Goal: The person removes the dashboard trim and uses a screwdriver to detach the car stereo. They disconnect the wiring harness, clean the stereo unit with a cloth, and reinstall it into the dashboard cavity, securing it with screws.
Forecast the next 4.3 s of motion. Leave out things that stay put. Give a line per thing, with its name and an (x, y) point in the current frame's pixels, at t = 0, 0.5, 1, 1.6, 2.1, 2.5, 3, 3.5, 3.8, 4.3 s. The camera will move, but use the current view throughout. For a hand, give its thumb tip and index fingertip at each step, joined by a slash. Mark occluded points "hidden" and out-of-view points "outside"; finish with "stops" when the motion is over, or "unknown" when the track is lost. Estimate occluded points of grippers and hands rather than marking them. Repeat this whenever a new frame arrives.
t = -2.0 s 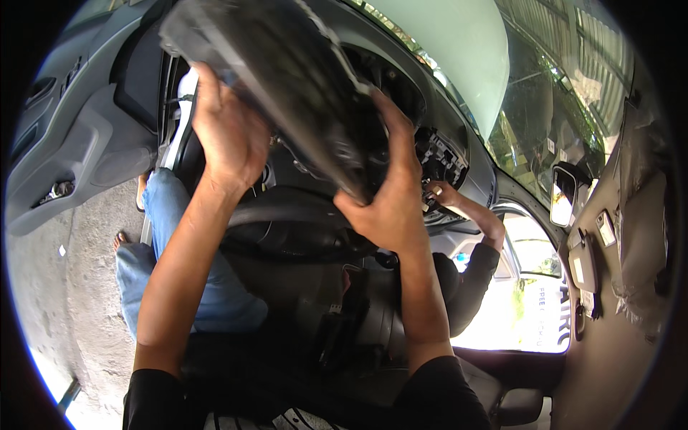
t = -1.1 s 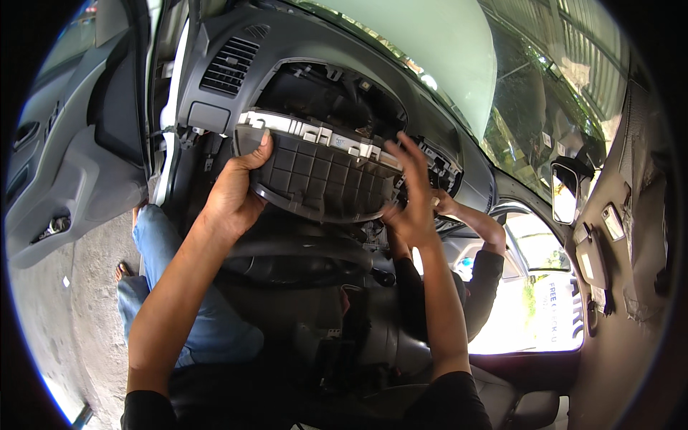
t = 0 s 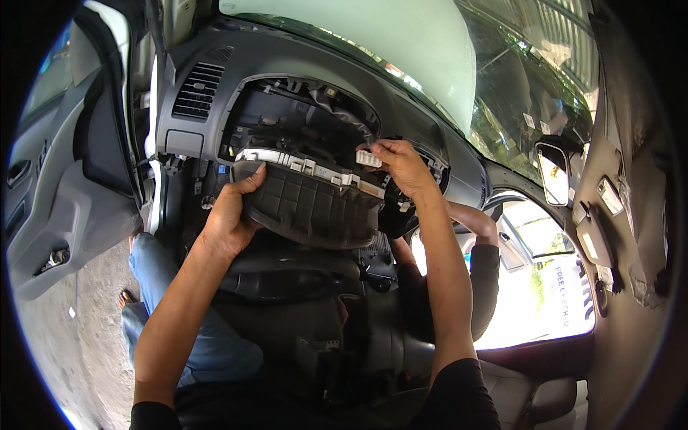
instrument cluster: (310, 199) (304, 198) (302, 193) (316, 173) (317, 157) (316, 130) (312, 115) (308, 117) stops
white wiring connector: (368, 158) (357, 162) (352, 162) hidden hidden hidden hidden hidden hidden hidden
left hand: (261, 163)/(272, 168) (252, 166)/(263, 169) (252, 164)/(268, 166) (275, 140)/(286, 140) (281, 122)/(291, 125) (270, 102)/(280, 105) (264, 88)/(273, 93) (263, 80)/(273, 92) (243, 98)/(239, 81) (248, 99)/(248, 84)
right hand: (372, 145)/(360, 150) (361, 152)/(353, 157) (356, 160)/(359, 140) (376, 136)/(366, 137) (365, 197)/(383, 164) (365, 167)/(377, 143) (357, 142)/(367, 122) (353, 129)/(370, 131) (350, 129)/(371, 134) (357, 129)/(372, 133)

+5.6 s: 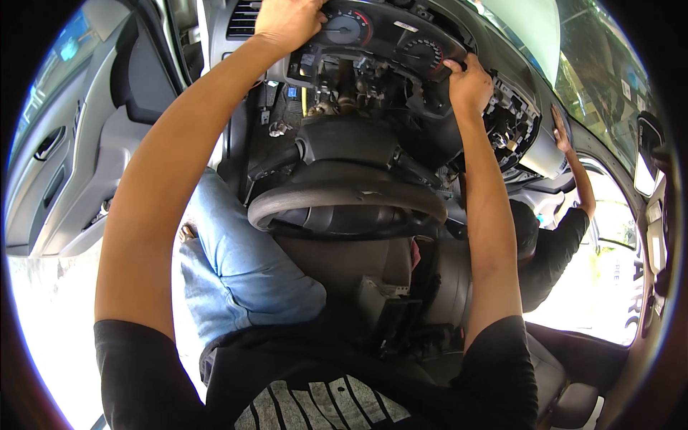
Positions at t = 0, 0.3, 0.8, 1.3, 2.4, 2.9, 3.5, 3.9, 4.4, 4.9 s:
blue wiring connector: (292, 92) (292, 92) (292, 92) (292, 92) hidden hidden hidden hidden (319, 80) (310, 73)
left hand: (321, 15)/(323, 0) (322, 14)/(316, 7) (317, 18)/(318, 1) (193, 173)/(187, 164) (292, 71)/(299, 75) (295, 79)/(301, 72) (282, 67)/(288, 68) (293, 69)/(298, 69) (288, 65)/(299, 66) (249, 111)/(262, 108)
right hand: (446, 58)/(465, 61) (447, 58)/(466, 56) (427, 73)/(431, 56) (410, 92)/(416, 75) (317, 74)/(321, 67) (312, 68)/(323, 62) (312, 62)/(328, 67) (322, 59)/(337, 60) (314, 65)/(316, 81) (365, 65)/(373, 81)

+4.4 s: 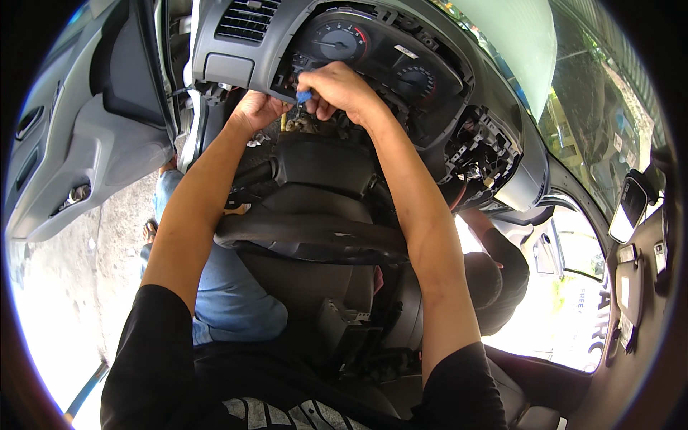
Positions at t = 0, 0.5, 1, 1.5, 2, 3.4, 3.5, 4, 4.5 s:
left hand: (275, 72)/(286, 74) (226, 117)/(240, 114) (128, 272)/(131, 266) (134, 267)/(138, 265) (139, 269)/(139, 269) (143, 259)/(142, 264) stops
right hand: (301, 79)/(301, 95) (356, 88)/(361, 105) (175, 275)/(185, 276) (182, 179)/(191, 180) (257, 174)/(265, 176) (261, 185)/(273, 180) (261, 186)/(273, 180) (257, 183)/(269, 179) (251, 179)/(263, 178)

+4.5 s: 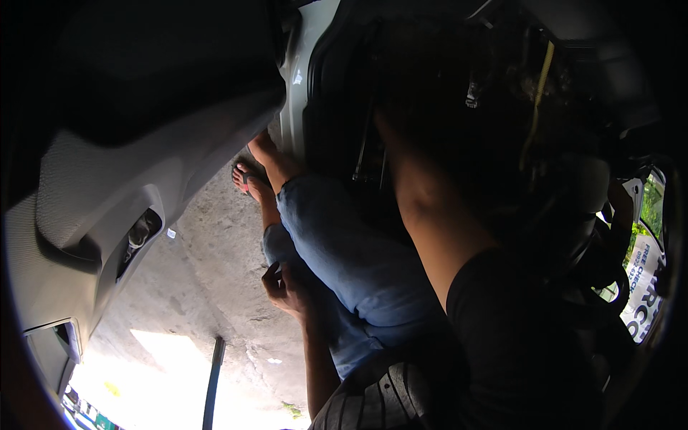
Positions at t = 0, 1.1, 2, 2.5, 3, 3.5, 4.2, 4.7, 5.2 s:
yellow and black screwdriver: hidden (309, 178) (585, 344) hidden hidden hidden (659, 155) hidden hidden
left hand: (281, 263)/(279, 264) (223, 245)/(235, 206) (521, 317)/(537, 322) (642, 216)/(641, 198) (650, 143)/(653, 153) (642, 137)/(646, 144) (631, 118)/(635, 124) (626, 123)/(629, 120) (620, 95)/(627, 109)
right hand: (376, 102)/(388, 98) (249, 172)/(262, 135) (548, 361)/(566, 360) unknown

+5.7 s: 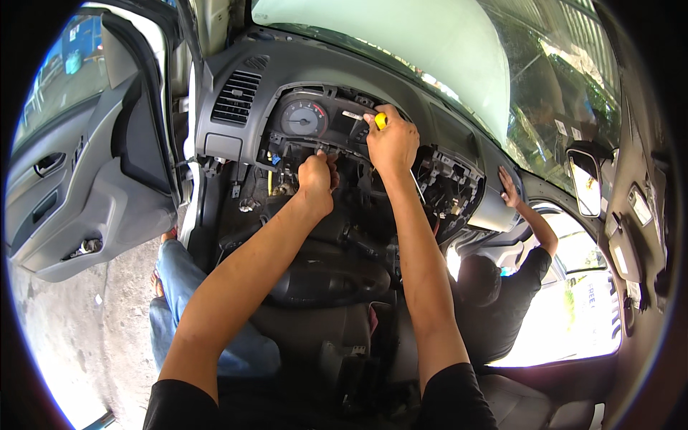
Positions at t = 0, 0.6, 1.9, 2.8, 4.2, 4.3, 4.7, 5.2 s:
instrument cluster: (337, 124) (337, 124) (340, 126) (350, 129) (351, 141) (350, 135) (343, 132) (340, 125)
yellow and black screwdriver: (398, 148) (396, 157) (404, 175) (412, 188) (410, 215) (411, 207) (412, 168) (407, 157)
left hand: (320, 151)/(335, 156) (312, 135)/(321, 138) (290, 90)/(302, 112) (310, 96)/(297, 118) (298, 119)/(291, 139) (297, 110)/(291, 133) (300, 86)/(292, 106) (311, 128)/(313, 143)
right hand: (368, 116)/(380, 112) (370, 128)/(381, 110) (388, 138)/(400, 133) (391, 155)/(404, 151) (394, 179)/(404, 173) (393, 170)/(407, 166) (392, 138)/(403, 133) (389, 134)/(404, 129)

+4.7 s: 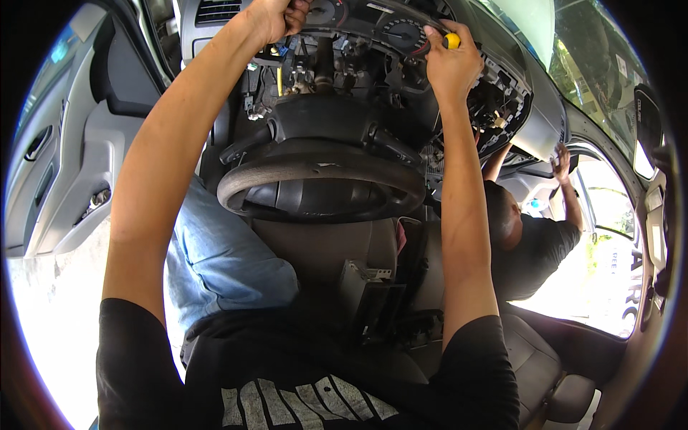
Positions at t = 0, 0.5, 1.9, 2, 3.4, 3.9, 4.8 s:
yellow and black screwdriver: (451, 64) (445, 53) (446, 44) (445, 44) (497, 91) (492, 77) (468, 55)
left hand: outside (324, 18)/(328, 35) (397, 9)/(389, 15) (395, 9)/(388, 15) (389, 11)/(399, 19) (385, 2)/(400, 13) outside
right hand: (426, 27)/(440, 24) (422, 27)/(441, 22) (423, 13)/(450, 21) (422, 13)/(450, 20) (559, 128)/(547, 116) (561, 113)/(547, 101) (482, 87)/(516, 97)

